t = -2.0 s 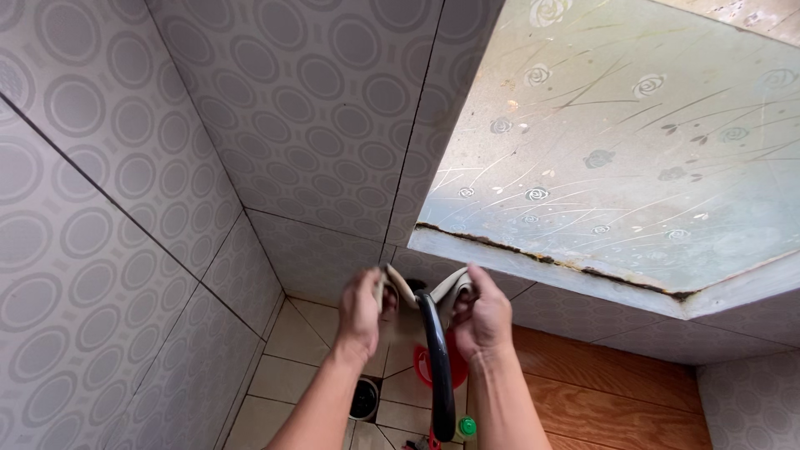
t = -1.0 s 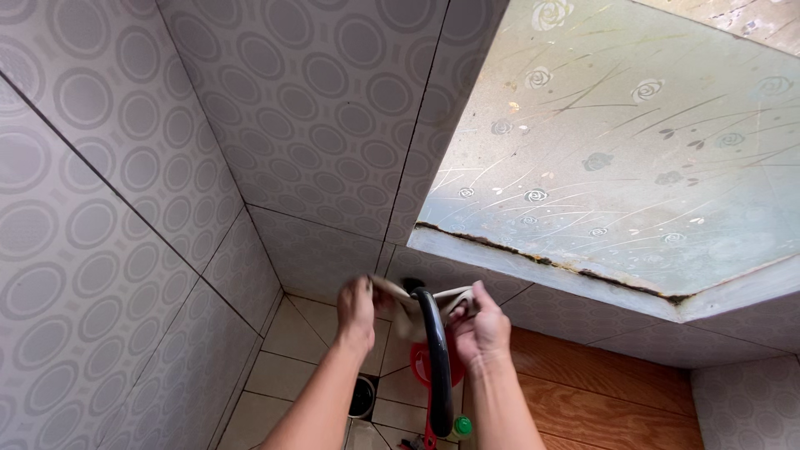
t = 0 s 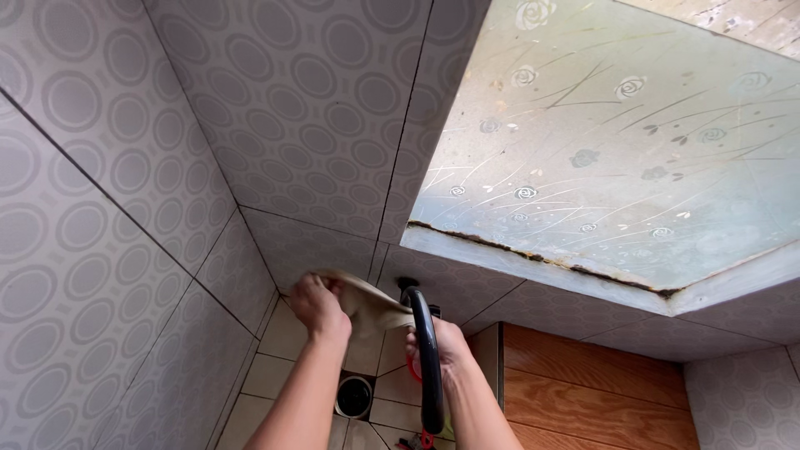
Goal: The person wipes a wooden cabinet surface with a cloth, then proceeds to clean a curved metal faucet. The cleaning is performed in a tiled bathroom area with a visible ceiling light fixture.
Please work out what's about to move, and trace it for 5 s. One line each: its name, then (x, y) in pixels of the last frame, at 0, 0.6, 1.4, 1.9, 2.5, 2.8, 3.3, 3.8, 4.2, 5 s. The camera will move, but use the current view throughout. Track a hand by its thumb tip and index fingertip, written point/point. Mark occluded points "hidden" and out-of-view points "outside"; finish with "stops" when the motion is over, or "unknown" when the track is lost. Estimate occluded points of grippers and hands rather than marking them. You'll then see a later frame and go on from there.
beige cleaning cloth: (370, 304) (376, 281) (415, 304) (403, 297) (405, 330) (463, 362) (456, 393) (426, 388) (405, 389) (432, 409)
left hand: (313, 278)/(320, 279) (328, 257)/(338, 258) (383, 265)/(392, 281) (377, 284)/(391, 294) (359, 318)/(380, 325) (396, 335)/(399, 359) (401, 375)/(401, 398) (392, 368)/(409, 387) (386, 377)/(390, 394) (373, 394)/(358, 418)
right hand: (425, 310)/(415, 319) (439, 280)/(433, 294) (481, 274)/(474, 293) (452, 318)/(442, 334) (472, 335)/(459, 352) (539, 367)/(530, 378) (527, 404)/(513, 418) (437, 410)/(430, 426) (421, 409)/(408, 418) (499, 421)/(483, 437)

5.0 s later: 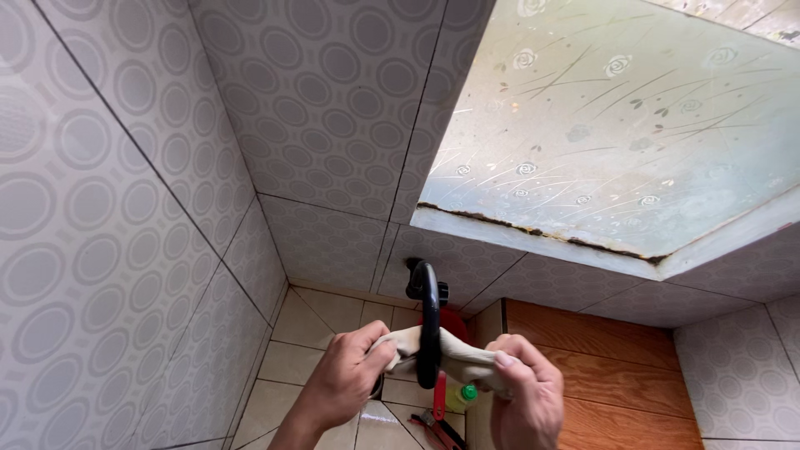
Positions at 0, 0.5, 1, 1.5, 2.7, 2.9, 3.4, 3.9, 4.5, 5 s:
beige cleaning cloth: (446, 350) (440, 328) (417, 308) (412, 292) (402, 267) (415, 274) (391, 257) (391, 263) (390, 264) (440, 277)
left hand: (394, 340)/(381, 363) (382, 301)/(386, 326) (387, 283)/(397, 303) (385, 266)/(394, 287) (369, 235)/(375, 255) (375, 241)/(384, 260) (350, 229)/(366, 239) (355, 231)/(367, 241) (345, 231)/(357, 237) (381, 258)/(388, 268)
right hand: (504, 356)/(492, 370) (500, 326)/(487, 341) (475, 295)/(465, 309) (467, 278)/(462, 291) (457, 264)/(452, 281) (486, 254)/(480, 269) (449, 266)/(442, 281) (446, 264)/(441, 279) (447, 261)/(441, 275) (497, 244)/(489, 253)

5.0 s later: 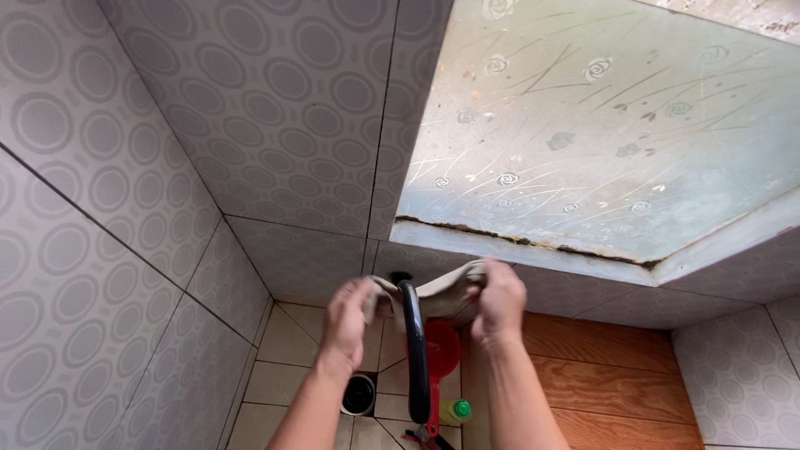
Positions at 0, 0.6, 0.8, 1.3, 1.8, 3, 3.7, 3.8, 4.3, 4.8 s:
beige cleaning cloth: (429, 297) (431, 294) (368, 291) (433, 355) (428, 328) (434, 332) (423, 314) (422, 294) (427, 332) (443, 353)
left hand: (365, 279)/(373, 289) (366, 285)/(372, 293) (322, 269)/(332, 273) (393, 372)/(394, 377) (418, 347)/(426, 354) (416, 350)/(421, 360) (407, 337)/(415, 351) (407, 331)/(415, 343) (412, 367)/(415, 380) (437, 379)/(436, 385)
right hand: (489, 261)/(480, 271) (483, 268)/(475, 274) (426, 294)/(419, 308) (455, 315)/(449, 323) (428, 269)/(434, 278) (428, 269)/(430, 275) (433, 266)/(433, 274) (437, 262)/(436, 268) (440, 274)/(436, 274) (433, 283)/(433, 280)

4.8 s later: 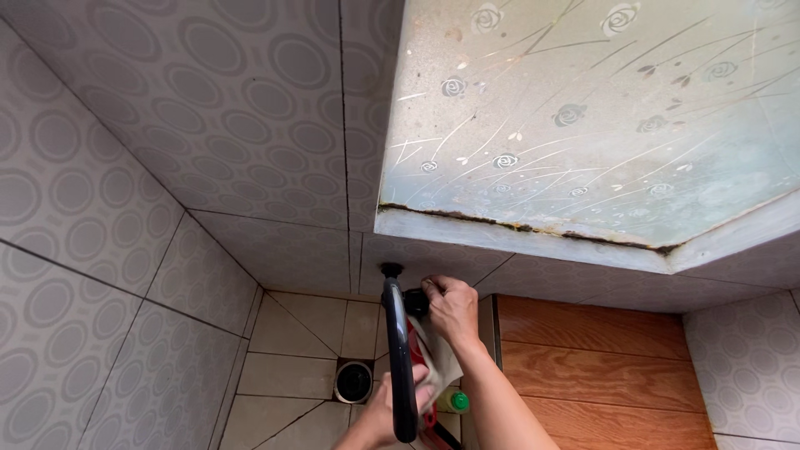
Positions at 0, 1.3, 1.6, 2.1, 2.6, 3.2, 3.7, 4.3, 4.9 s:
beige cleaning cloth: (436, 356) (431, 351) (421, 321) (420, 328) (413, 334) (430, 353) (423, 324) (417, 308) (418, 309)
left hand: (431, 384)/(430, 390) (438, 363)/(431, 375) (410, 335)/(413, 350) (403, 339)/(406, 348) (408, 341)/(404, 353) (422, 399)/(423, 398) (372, 388)/(374, 391) (400, 361)/(408, 362) (401, 359)/(402, 360)
right hand: (425, 280)/(425, 276) (430, 280)/(430, 277) (432, 275)/(428, 270) (423, 271)/(420, 269) (416, 277)/(417, 273) (442, 285)/(441, 287) (478, 274)/(468, 275) (430, 274)/(418, 268) (427, 274)/(425, 268)

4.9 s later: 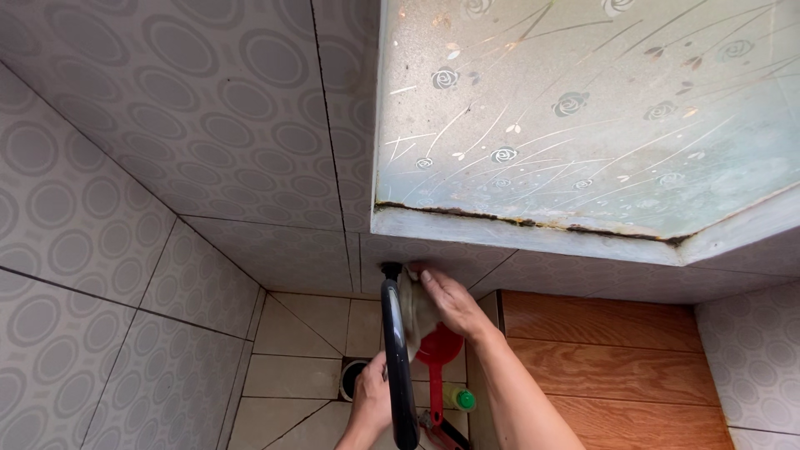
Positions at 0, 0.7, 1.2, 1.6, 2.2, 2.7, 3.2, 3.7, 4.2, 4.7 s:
beige cleaning cloth: (416, 312) (412, 312) (401, 304) (363, 317) (366, 306) (334, 352) (352, 419) (355, 436) outside (338, 433)
left hand: (401, 365)/(403, 365) (367, 346)/(368, 345) (320, 283)/(338, 295) (298, 290)/(320, 291) (301, 287)/(323, 289) (237, 340)/(269, 332) (274, 447)/(312, 432) outside/(325, 440) (293, 441)/(315, 435) outside/(302, 438)
right hand: (423, 277)/(422, 269) (441, 288)/(444, 281) (464, 292)/(462, 287) (445, 288)/(439, 286) (447, 301)/(442, 298) (449, 373)/(440, 364) (452, 419)/(444, 404) (435, 438)/(426, 428) (443, 439)/(431, 428) outside/(435, 436)

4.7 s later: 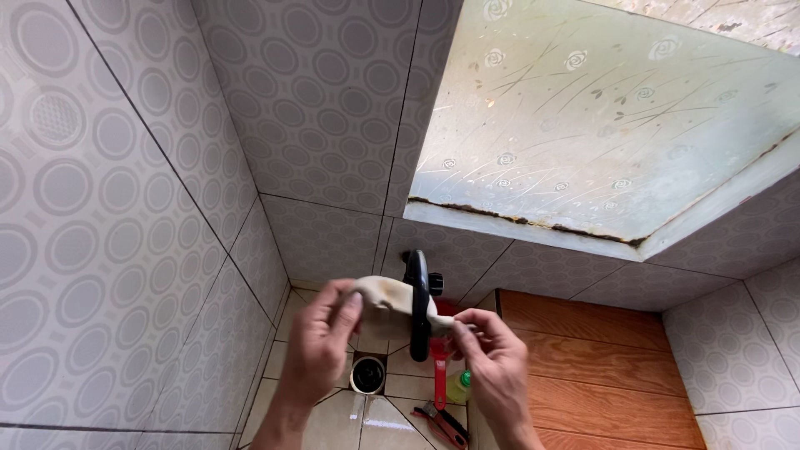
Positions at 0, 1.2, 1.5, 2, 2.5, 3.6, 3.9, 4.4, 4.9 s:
beige cleaning cloth: (395, 306) (409, 331) (399, 320) (398, 322) (406, 339) (433, 337) (409, 353) (402, 357) (406, 341)
left hand: (361, 301)/(375, 303) (385, 340)/(394, 353) (358, 315)/(372, 327) (352, 317)/(370, 324) (377, 339)/(391, 354) (404, 369)/(405, 382) (389, 354)/(399, 366) (378, 360)/(395, 369) (369, 343)/(372, 350)
right hand: (464, 327)/(456, 322) (481, 341)/(471, 336) (471, 347)/(461, 344) (455, 348)/(445, 346) (464, 345)/(454, 342) (470, 341)/(460, 336) (453, 345)/(444, 344) (444, 334)/(437, 335) (454, 343)/(456, 345)

